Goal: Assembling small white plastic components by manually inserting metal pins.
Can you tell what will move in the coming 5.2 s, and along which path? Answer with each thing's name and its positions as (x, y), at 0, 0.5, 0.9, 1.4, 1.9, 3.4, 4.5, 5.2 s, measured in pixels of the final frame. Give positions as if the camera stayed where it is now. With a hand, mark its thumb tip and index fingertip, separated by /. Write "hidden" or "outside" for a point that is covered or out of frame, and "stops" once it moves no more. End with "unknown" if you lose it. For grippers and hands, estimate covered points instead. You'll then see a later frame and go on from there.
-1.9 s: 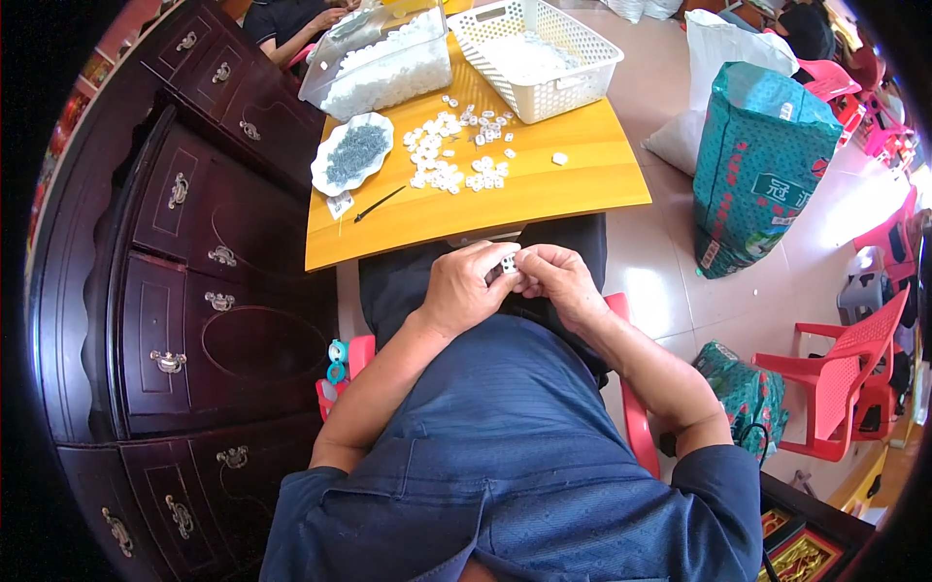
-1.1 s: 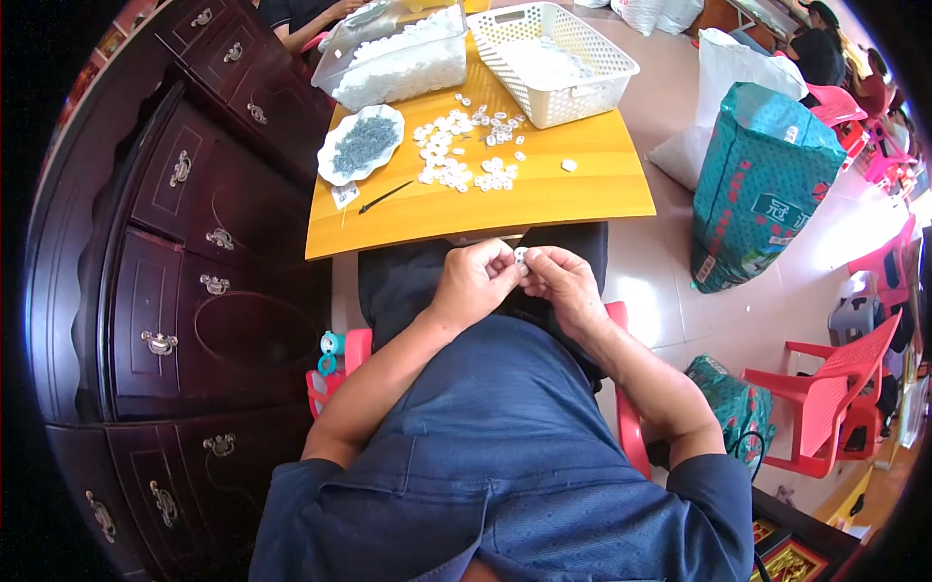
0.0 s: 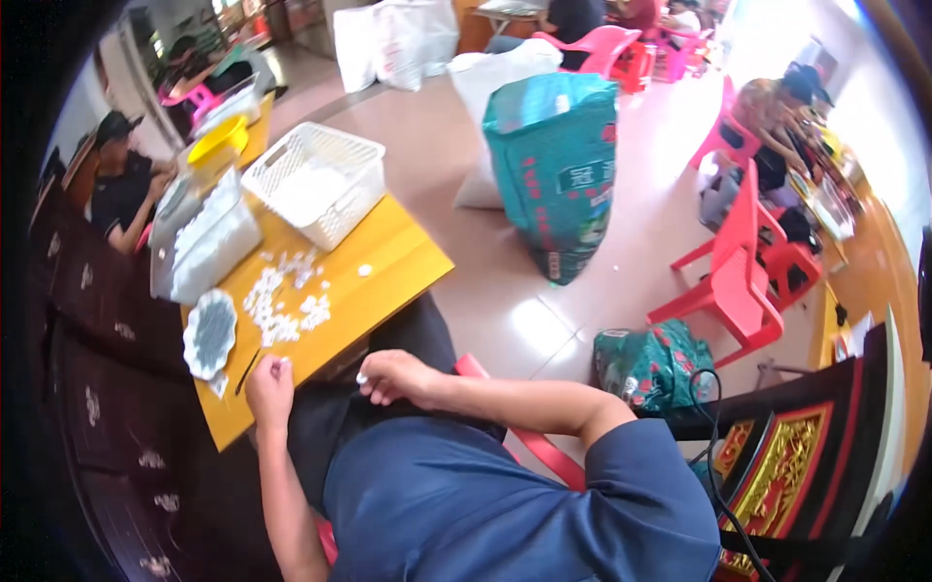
small white plastic housing: (361, 378) (371, 365) (359, 379) (381, 362) (379, 365) (374, 348) stops
left hand: (287, 361)/(282, 365) (278, 362)/(273, 358) (241, 393)/(240, 392) (237, 386)/(233, 386) (232, 377)/(230, 382) (367, 367)/(364, 363) (371, 362)/(365, 361) (373, 371)/(366, 370)
right hand: (366, 369)/(363, 379) (369, 359)/(369, 372) (366, 362)/(361, 376) (382, 353)/(381, 364) (381, 355)/(380, 366) (380, 339)/(373, 349) stops

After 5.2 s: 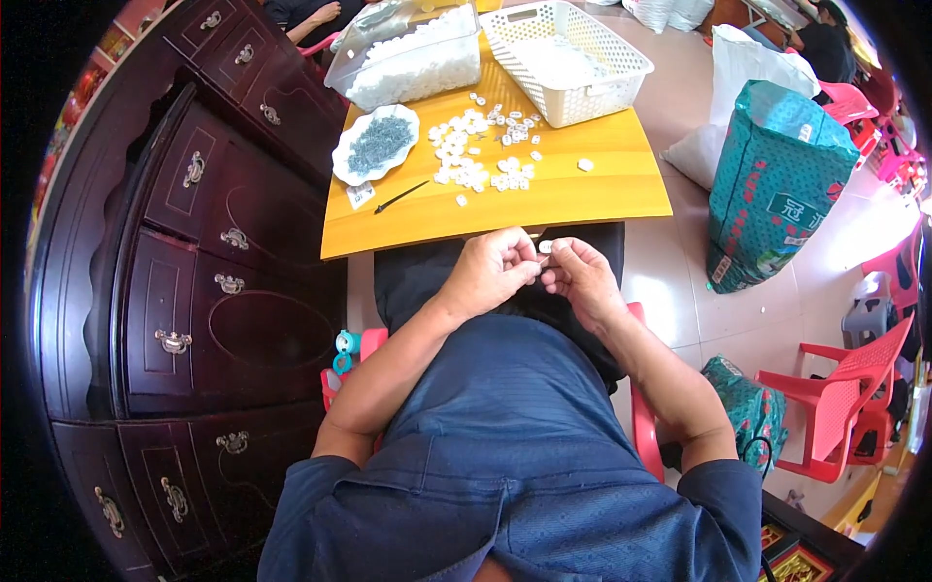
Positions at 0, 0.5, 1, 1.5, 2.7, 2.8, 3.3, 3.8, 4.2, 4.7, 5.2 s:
left hand: (536, 266)/(530, 262) (526, 268)/(528, 250) (533, 265)/(534, 259) (532, 254)/(534, 254) (446, 195)/(439, 195) (443, 193)/(440, 194) (471, 203)/(471, 200) (473, 212)/(468, 209) (474, 212)/(466, 208) (468, 210)/(457, 209) (458, 209)/(452, 207)
right hand: (558, 242)/(546, 250) (554, 244)/(548, 254) (549, 252)/(544, 258) (551, 250)/(549, 246) (548, 259)/(546, 256) (549, 259)/(546, 256) (548, 258)/(544, 254) (544, 261)/(539, 257) stops

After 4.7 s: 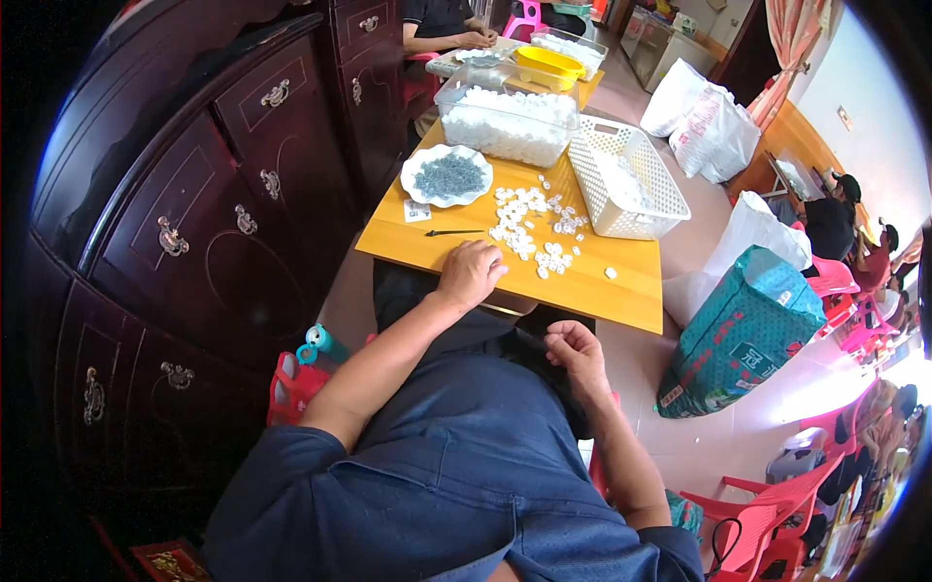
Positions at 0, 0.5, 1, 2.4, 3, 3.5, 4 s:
left hand: (504, 270)/(495, 264) (495, 265)/(490, 261) (498, 267)/(493, 263) (549, 323)/(557, 311) (551, 325)/(559, 314) (549, 330)/(559, 317) (550, 325)/(551, 322)

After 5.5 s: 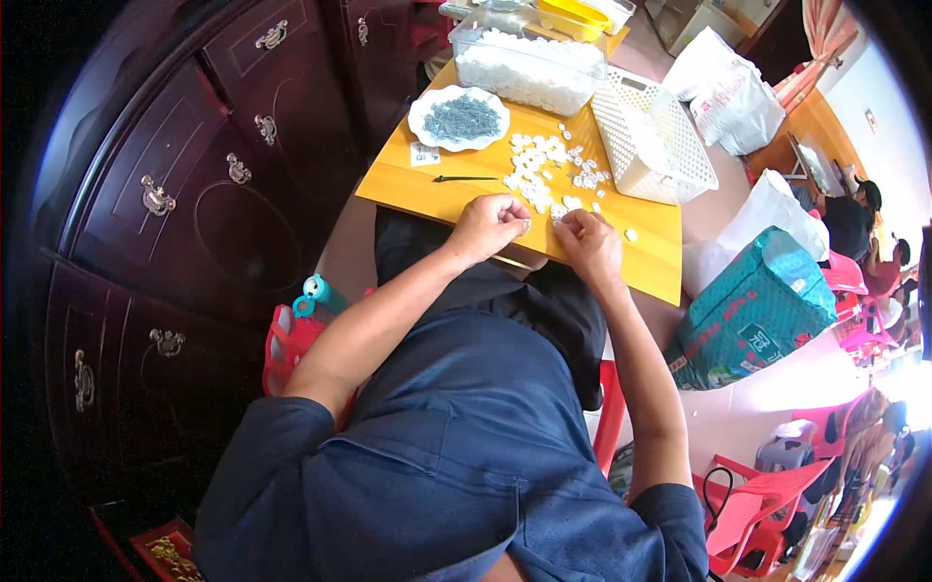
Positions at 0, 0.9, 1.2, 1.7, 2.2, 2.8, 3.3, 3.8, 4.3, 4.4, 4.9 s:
small white plastic housing: (526, 223) (531, 226) (551, 234) (559, 251) (554, 246) (551, 245) (551, 249) (547, 246) (552, 253) stops
small white plastic cover: hidden (558, 221) (569, 243) (570, 257) (567, 255) (565, 258) (561, 254) stops
left hand: (526, 226)/(524, 222) (528, 227)/(526, 222) (546, 236)/(546, 232) (556, 253)/(558, 249) (550, 247)/(549, 243) stops
right hand: (560, 226)/(569, 226) (558, 227)/(567, 227) (573, 242)/(572, 237) (577, 258)/(571, 250) (570, 259)/(564, 253) (567, 258)/(563, 255) (574, 254)/(570, 250) (565, 256)/(562, 248) stops

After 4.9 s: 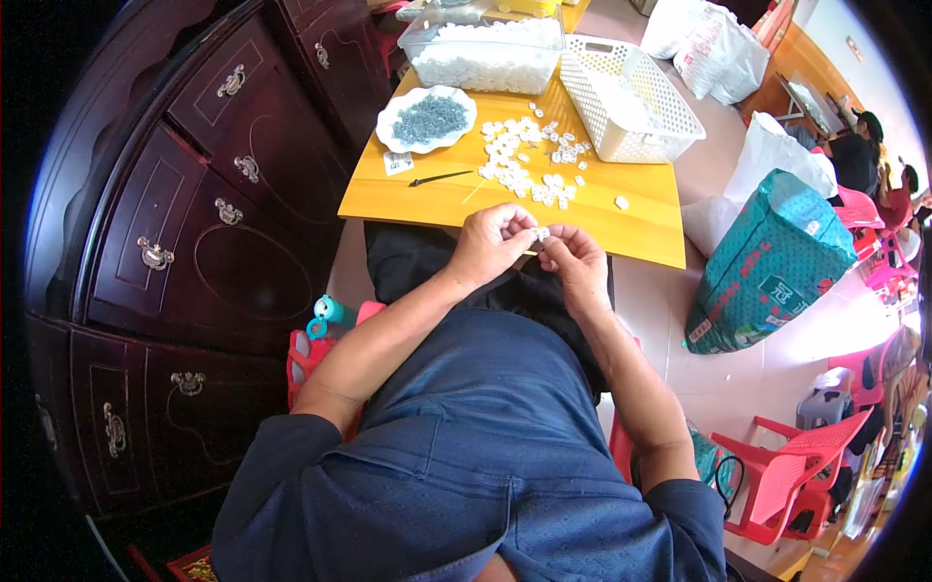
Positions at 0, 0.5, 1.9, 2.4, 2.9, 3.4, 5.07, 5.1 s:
small white plastic housing: (542, 233) (541, 232) (538, 249) (536, 251) (536, 247) (575, 230) hidden hidden
small white plastic cover: (543, 233) (542, 232) (538, 249) (536, 251) (536, 247) (575, 230) hidden hidden
left hand: (532, 233)/(531, 229) (536, 234)/(533, 231) (539, 253)/(543, 249) (534, 254)/(539, 250) (533, 252)/(540, 248) (529, 213)/(531, 205) (542, 158)/(539, 155) (542, 159)/(540, 156)
right hand: (548, 239)/(547, 232) (546, 238)/(547, 229) (548, 248)/(553, 248) (545, 250)/(551, 249) (545, 248)/(551, 246) (583, 232)/(585, 227) (582, 176)/(595, 178) (582, 176)/(595, 178)

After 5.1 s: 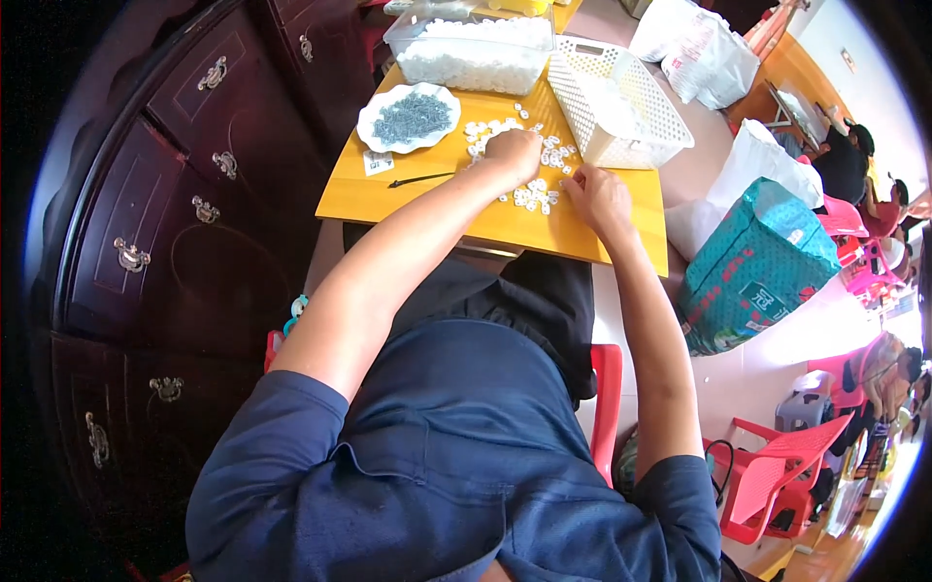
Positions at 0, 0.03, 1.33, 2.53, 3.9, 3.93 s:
left hand: (525, 162)/(523, 158) (526, 162)/(524, 159) (527, 162)/(519, 172) (524, 239)/(523, 236) (519, 235)/(514, 234) (519, 235)/(514, 234)
right hand: (566, 181)/(579, 183) (566, 181)/(579, 183) (564, 182)/(571, 184) (538, 241)/(532, 247) (530, 244)/(530, 238) (531, 244)/(530, 238)

